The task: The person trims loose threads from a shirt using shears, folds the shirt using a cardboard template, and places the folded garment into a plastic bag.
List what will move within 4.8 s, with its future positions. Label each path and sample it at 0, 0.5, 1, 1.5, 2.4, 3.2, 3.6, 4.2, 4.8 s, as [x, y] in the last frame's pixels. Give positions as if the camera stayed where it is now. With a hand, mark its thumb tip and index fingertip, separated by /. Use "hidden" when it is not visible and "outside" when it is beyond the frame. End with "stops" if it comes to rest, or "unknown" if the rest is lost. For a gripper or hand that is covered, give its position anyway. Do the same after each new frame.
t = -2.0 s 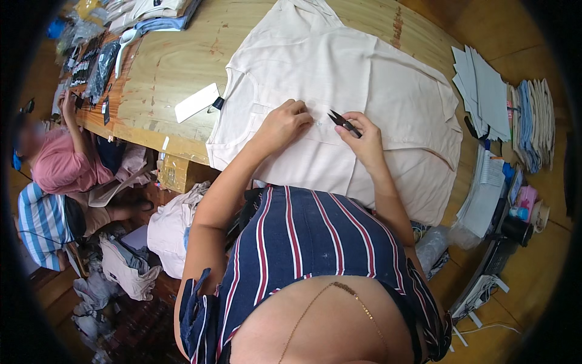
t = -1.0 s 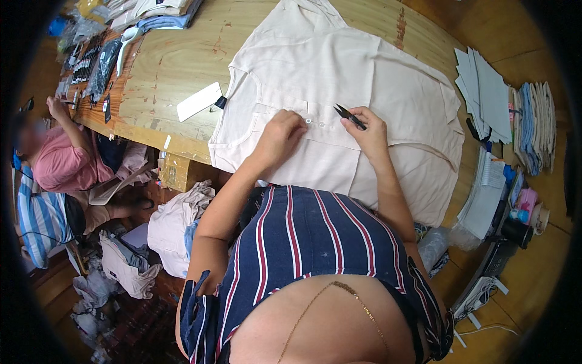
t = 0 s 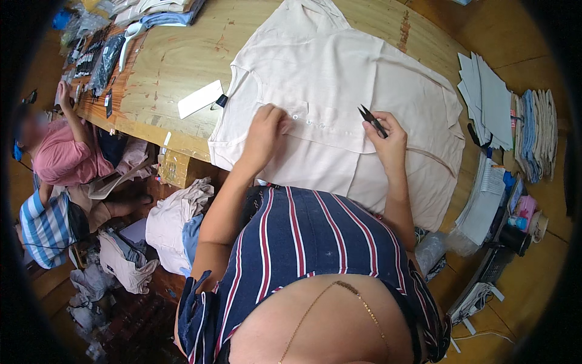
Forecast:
small black thread shears: [373, 121] [327, 122] [309, 120] [433, 124] [479, 213] stops
left hand: [286, 123]/[284, 119] [290, 109]/[291, 103] [284, 100]/[283, 97] [227, 129]/[224, 127] [294, 122]/[292, 114] [264, 122]/[260, 114] [279, 121]/[276, 115] [255, 120]/[247, 111] [244, 120]/[239, 110]
right hand: [365, 123]/[372, 116] [320, 126]/[327, 117] [304, 125]/[314, 119] [423, 122]/[430, 120] [303, 121]/[301, 111] [292, 122]/[294, 113] [300, 126]/[302, 121] [301, 127]/[302, 121] [431, 131]/[434, 127]

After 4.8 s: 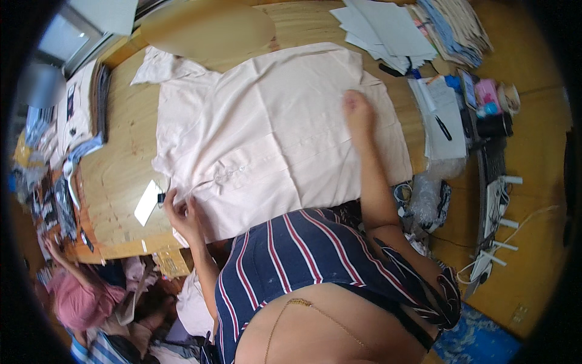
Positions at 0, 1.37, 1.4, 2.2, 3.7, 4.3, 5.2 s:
pale pink shirt: [273, 146] [290, 172] [292, 174] [300, 185] [278, 180] [275, 173] [274, 179]
left hand: [189, 197]/[180, 191] [227, 285]/[199, 276] [226, 294]/[195, 282] [207, 308]/[189, 311] [209, 196]/[206, 206] [259, 222]/[254, 217] [251, 226]/[247, 224]
right hand: [347, 99]/[348, 94] [427, 94]/[436, 99] [432, 97]/[441, 103] [450, 109]/[452, 115] [338, 115]/[336, 108] [262, 214]/[258, 206] [273, 214]/[266, 207]

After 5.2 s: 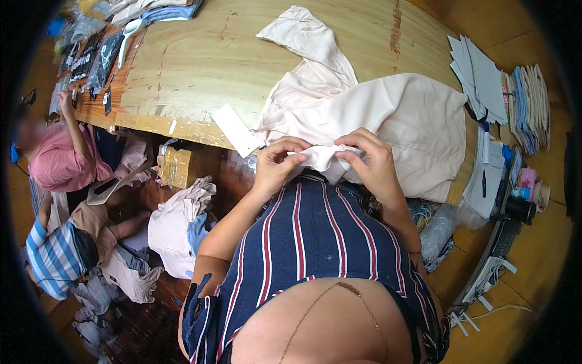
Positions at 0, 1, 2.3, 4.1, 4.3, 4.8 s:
pale pink shirt: [359, 123] [360, 121] [341, 116] hidden [327, 8] [332, 63]
left hand: [306, 158]/[303, 154] [286, 149]/[279, 142] [242, 46]/[238, 48] unknown
right hand: [342, 153]/[340, 143] [329, 155]/[331, 144] [448, 101]/[453, 104] unknown

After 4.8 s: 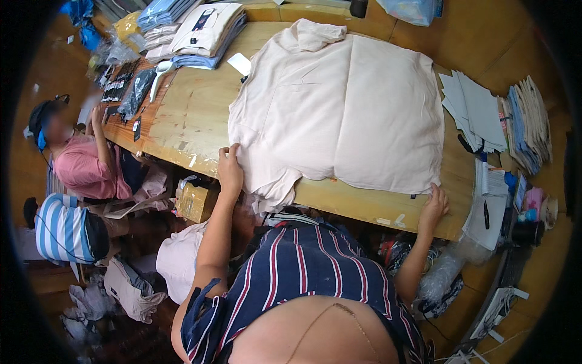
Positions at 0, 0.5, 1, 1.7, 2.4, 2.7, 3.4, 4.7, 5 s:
pale pink shirt: [336, 114] [337, 138] [336, 137] [335, 144] [332, 141] [332, 141] [332, 141] [341, 145] [339, 150]
grey cardboard template sheet: [481, 109] [481, 109] [481, 109] [481, 109] [481, 109] [479, 99] [285, 143] [281, 160] [281, 160]
left hand: [232, 161]/[237, 145] [242, 169]/[240, 150] [241, 144]/[243, 129] [297, 89]/[297, 70] [261, 158]/[254, 134] [242, 167]/[230, 150] [218, 167]/[216, 157] [258, 80]/[256, 73] [275, 63]/[270, 61]
right hand: [430, 196]/[432, 188] [431, 228]/[434, 223] [428, 224]/[430, 216] [419, 175]/[422, 167] [469, 134]/[476, 133] [488, 118]/[489, 113] [332, 119]/[333, 121] [432, 97]/[435, 92] [442, 98]/[441, 92]

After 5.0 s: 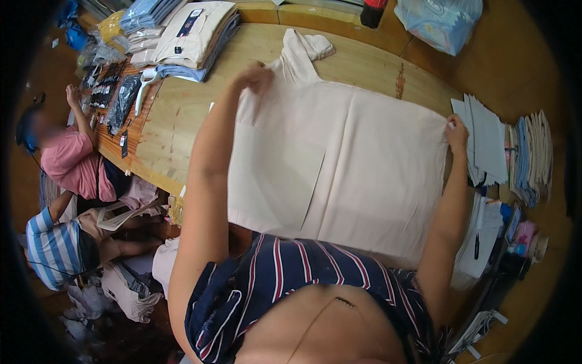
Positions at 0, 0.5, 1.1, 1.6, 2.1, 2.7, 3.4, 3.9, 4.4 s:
pale pink shirt: [335, 168] [327, 194] [323, 185] [321, 184] [318, 184] [321, 188] [331, 183] [328, 183] [327, 205]
left hand: [269, 77]/[264, 74] [228, 200]/[232, 165] [235, 204]/[234, 179] [235, 204]/[223, 173] [230, 193]/[217, 170] [238, 159]/[241, 136] [260, 146]/[254, 124] [249, 222]/[247, 211] [194, 279]/[204, 250]
right hand: [447, 124]/[447, 117] [438, 230]/[439, 224] [301, 116]/[305, 116] [292, 105]/[294, 103] [224, 232]/[213, 219] [373, 196]/[378, 177] [419, 180]/[430, 167] [397, 256]/[406, 254] [422, 286]/[426, 276]

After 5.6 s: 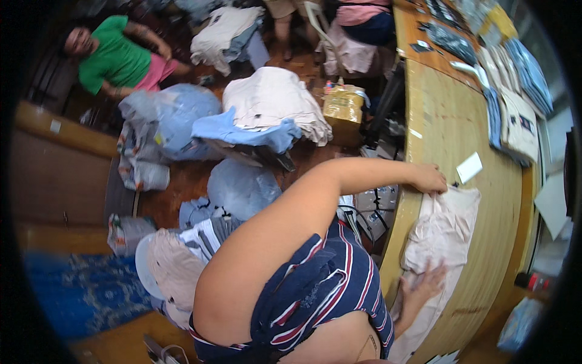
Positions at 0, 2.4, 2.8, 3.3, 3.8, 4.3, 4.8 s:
pale pink shirt: [436, 259] [445, 244] stops
right hand: [415, 276]/[428, 266] [489, 264]/[493, 267] stops

